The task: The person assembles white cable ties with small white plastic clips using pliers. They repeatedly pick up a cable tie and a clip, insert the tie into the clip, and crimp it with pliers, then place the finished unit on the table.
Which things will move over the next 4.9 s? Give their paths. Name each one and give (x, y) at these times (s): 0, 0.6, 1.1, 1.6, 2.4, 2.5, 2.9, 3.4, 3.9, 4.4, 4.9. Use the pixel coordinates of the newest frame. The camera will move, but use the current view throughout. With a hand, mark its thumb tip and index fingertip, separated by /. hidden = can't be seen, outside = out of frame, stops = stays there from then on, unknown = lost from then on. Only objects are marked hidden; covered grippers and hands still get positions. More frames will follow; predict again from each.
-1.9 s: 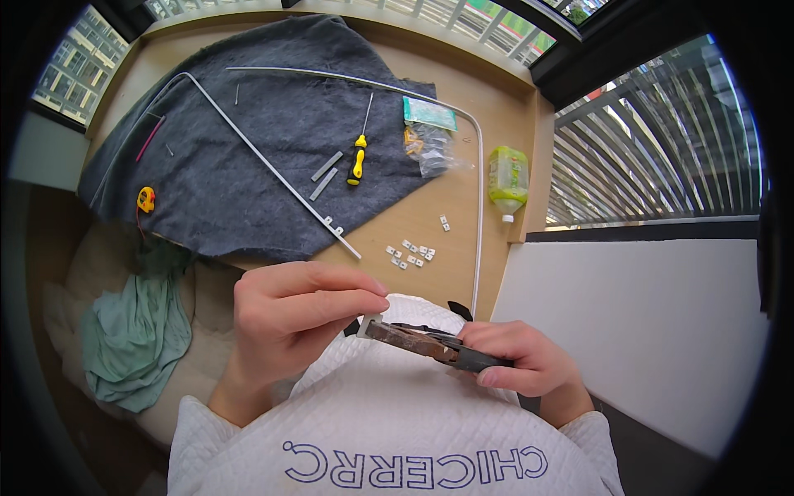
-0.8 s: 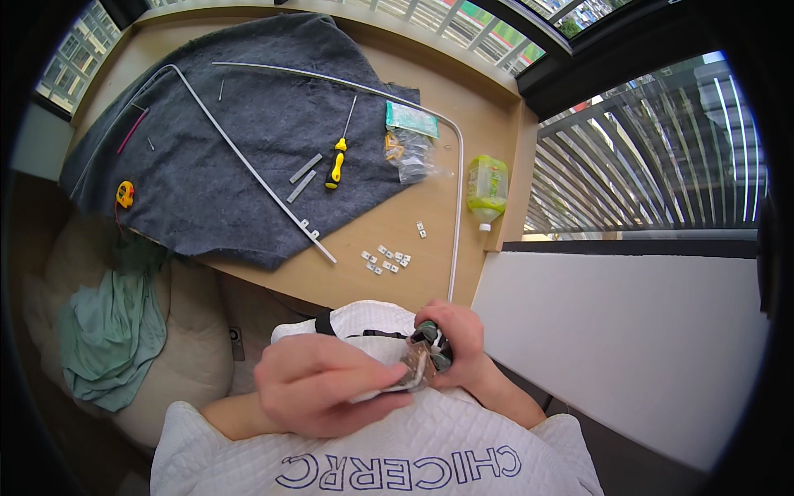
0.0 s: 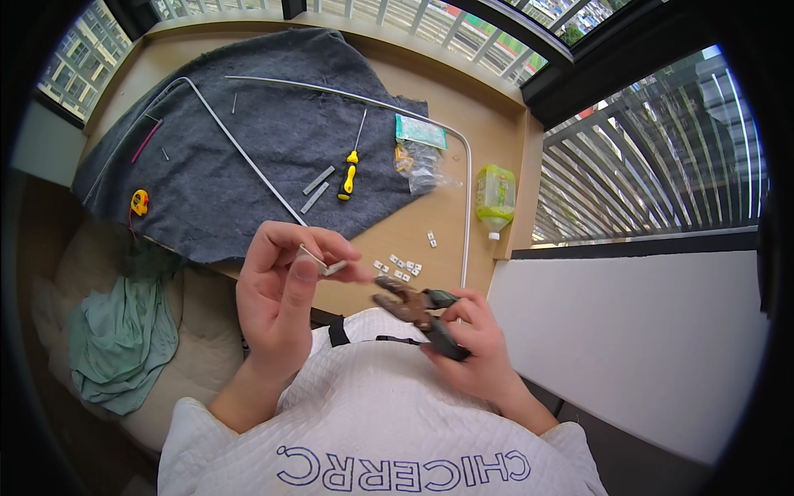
rusty pliers with dark green handles: (422, 314) (430, 342) (433, 345) (431, 346) (422, 365) (421, 363) (392, 230) (383, 182) stops
small white clip: (323, 264) (364, 310) (366, 315) (367, 314) (376, 350) (379, 356) (297, 243) (329, 264) (384, 276) (378, 332) (381, 351)
left hand: (318, 265)/(326, 257) (356, 333)/(357, 301) (357, 339)/(360, 301) (358, 334)/(361, 298) (362, 368)/(377, 338) (360, 363)/(374, 337) (274, 253)/(291, 246) (317, 274)/(316, 278) (363, 287)/(367, 279) (412, 379)/(406, 277) (415, 381)/(418, 301)
right hand: (426, 350)/(445, 342) (439, 386)/(458, 365) (444, 385)/(461, 371) (440, 382)/(458, 368) (420, 383)/(415, 365) (415, 382)/(407, 358) (387, 263)/(400, 243) (373, 220)/(386, 189) (378, 292)/(382, 239) (374, 361)/(365, 313) (374, 365)/(370, 341)

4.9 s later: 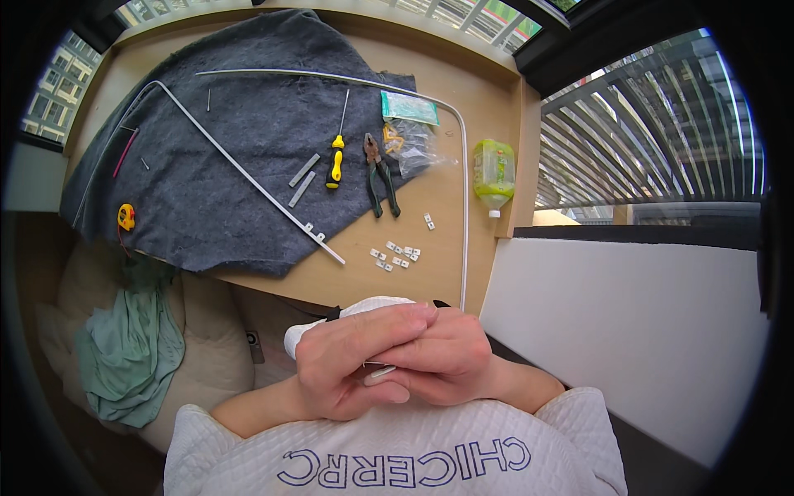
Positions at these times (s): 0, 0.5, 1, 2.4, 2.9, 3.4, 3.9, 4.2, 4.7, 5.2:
rusty pliers with dark green handles: (377, 169) (377, 169) (377, 169) (388, 180) (450, 282) (431, 369) (432, 374) (432, 373) (430, 364) (431, 354)
small white clip: (380, 373) (370, 358) hidden (312, 208) stops
small white clip: (429, 222) (429, 222) (428, 222) (331, 252) (351, 283) (351, 357) (348, 362) (348, 359) (350, 346) (344, 332)
left hand: (417, 404)/(416, 318) (386, 356)/(385, 313) (314, 227)/(312, 222) (329, 262)/(317, 263) (348, 287)/(332, 290) (347, 358)/(343, 348) (343, 364)/(344, 355) (346, 364)/(347, 354) (344, 352)/(348, 341) (349, 346)/(355, 333)
right hand: (374, 385)/(368, 360) (374, 354)/(361, 337) (427, 230)/(429, 214) (384, 201)/(387, 205) (455, 351)/(465, 339) (460, 393)/(484, 381) (472, 389)/(494, 381) (473, 391)/(492, 380) (472, 387)/(487, 374) (470, 377)/(484, 366)

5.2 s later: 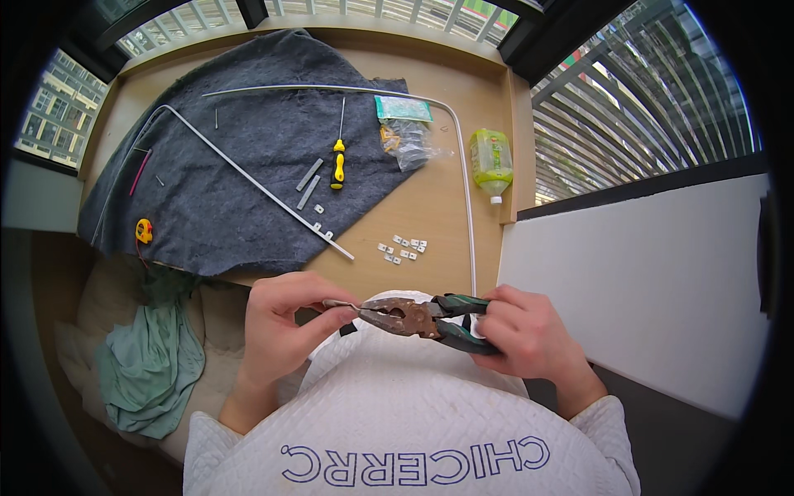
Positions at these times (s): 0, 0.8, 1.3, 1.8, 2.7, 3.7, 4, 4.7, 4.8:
rusty pliers with dark green handles: (429, 317) (432, 331) (432, 332) (433, 341) (420, 358) (430, 338) (430, 335) (425, 329) (425, 329)
small white clip: (345, 304) (350, 326) (351, 328) (360, 343) (358, 357) (320, 334) (324, 323) (360, 330) (361, 330)
left hand: (350, 316)/(354, 301) (350, 334)/(355, 324) (351, 337)/(356, 328) (358, 356)/(355, 345) (364, 366)/(351, 356) (334, 333)/(324, 322) (329, 331)/(333, 321) (334, 333)/(340, 320) (337, 334)/(343, 322)
right hand: (479, 352)/(490, 336) (486, 352)/(497, 339) (484, 353)/(494, 340) (474, 351)/(466, 312) (465, 369)/(459, 332) (465, 368)/(479, 356) (465, 363)/(479, 353) (469, 355)/(481, 350) (471, 355)/(482, 350)

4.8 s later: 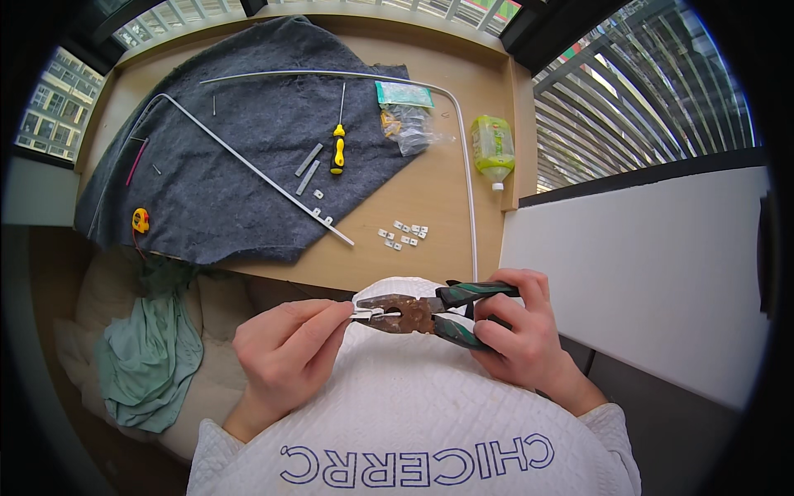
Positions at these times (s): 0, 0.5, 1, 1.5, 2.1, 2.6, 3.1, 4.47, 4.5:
rusty pliers with dark green handles: (429, 314) (425, 315) (398, 189) (415, 236) (410, 273) (408, 281) (411, 283) (419, 299) (423, 294)
small white clip: (363, 315) (337, 319) (315, 260) (312, 259) (341, 266) (335, 270) (341, 271) (421, 282) (423, 276)
left hand: (338, 319)/(346, 305) (329, 317)/(328, 305) (313, 266)/(316, 251) (321, 261)/(323, 247) (329, 268)/(337, 244) (331, 277)/(338, 256) (331, 282)/(343, 256) (468, 291)/(453, 262) (467, 294)/(452, 250)
right hand: (475, 341)/(488, 335) (471, 344)/(482, 334) (402, 214)/(414, 211) (443, 291)/(457, 272) (449, 332)/(469, 309) (445, 339)/(468, 315) (446, 337)/(468, 315) (406, 331)/(389, 303) (405, 329)/(389, 302)

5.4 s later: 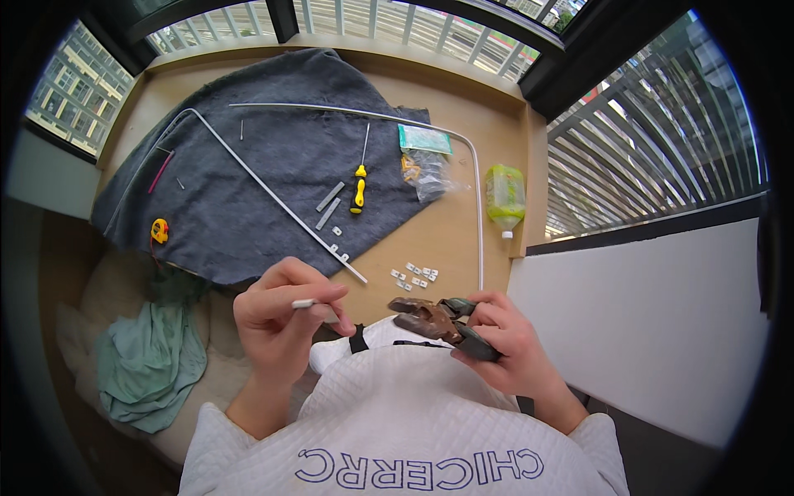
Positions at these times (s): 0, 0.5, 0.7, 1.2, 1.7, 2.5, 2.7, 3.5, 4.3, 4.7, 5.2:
rusty pliers with dark green handles: (447, 324) (435, 325) (435, 326) (434, 324) (400, 301) (395, 190) stops
small white clip: (310, 305) (360, 309) (362, 309) (369, 304) (358, 279) (352, 256) (379, 258) (383, 273) (388, 346) (387, 346) (387, 353)
left hand: (318, 302)/(343, 280) (354, 321)/(366, 292) (353, 321)/(366, 291) (357, 317)/(372, 290) (350, 283)/(358, 273) (339, 264)/(344, 244) (359, 267)/(365, 255) (375, 283)/(376, 274) (378, 355)/(388, 338) (372, 359)/(381, 343) (381, 368)/(379, 342)
right hand: (453, 358)/(462, 345) (456, 356)/(473, 345) (458, 357)/(477, 345) (463, 343)/(478, 321) (412, 319)/(416, 307) (384, 250)/(385, 227) (389, 275)/(389, 261) (391, 274)/(391, 266) (388, 364)/(383, 348) (385, 364)/(379, 354) (391, 364)/(392, 357)

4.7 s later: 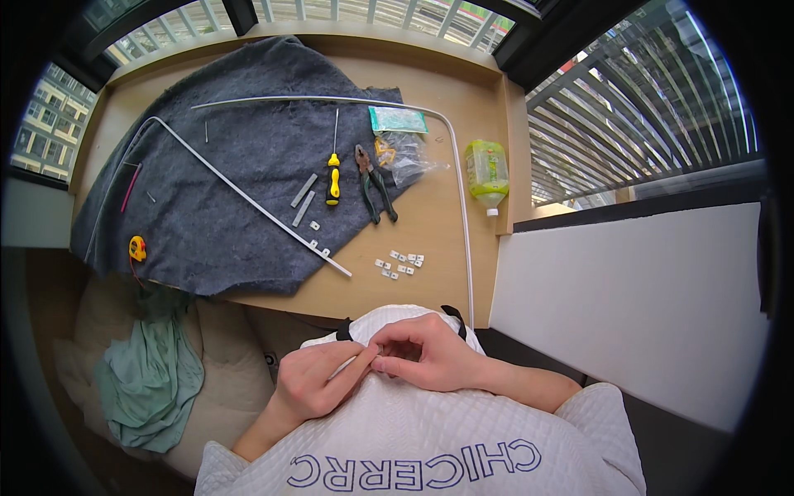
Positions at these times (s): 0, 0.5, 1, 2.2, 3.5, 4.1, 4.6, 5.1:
rusty pliers with dark green handles: (370, 177) (370, 177) (370, 177) (370, 177) (385, 200) (410, 311) (404, 325) (407, 328)
small white clip: (377, 351) (377, 363) (375, 334) (338, 231) stops
small white clip: (416, 257) (416, 257) (416, 257) (409, 261) (326, 259) (341, 295) (336, 311) (340, 320)
left hand: (363, 363)/(371, 347) (374, 374)/(368, 349) (357, 324)/(357, 314) (373, 283)/(374, 278) (314, 262)/(314, 250) (321, 295)/(328, 281) (319, 312)/(327, 299) (331, 327)/(334, 317)
right hand: (377, 367)/(370, 357) (384, 370)/(383, 363) (395, 325)/(376, 312) (413, 266)/(416, 262) (389, 220)/(390, 228) (444, 365)/(467, 345) (445, 368)/(471, 352) (451, 363)/(478, 350)

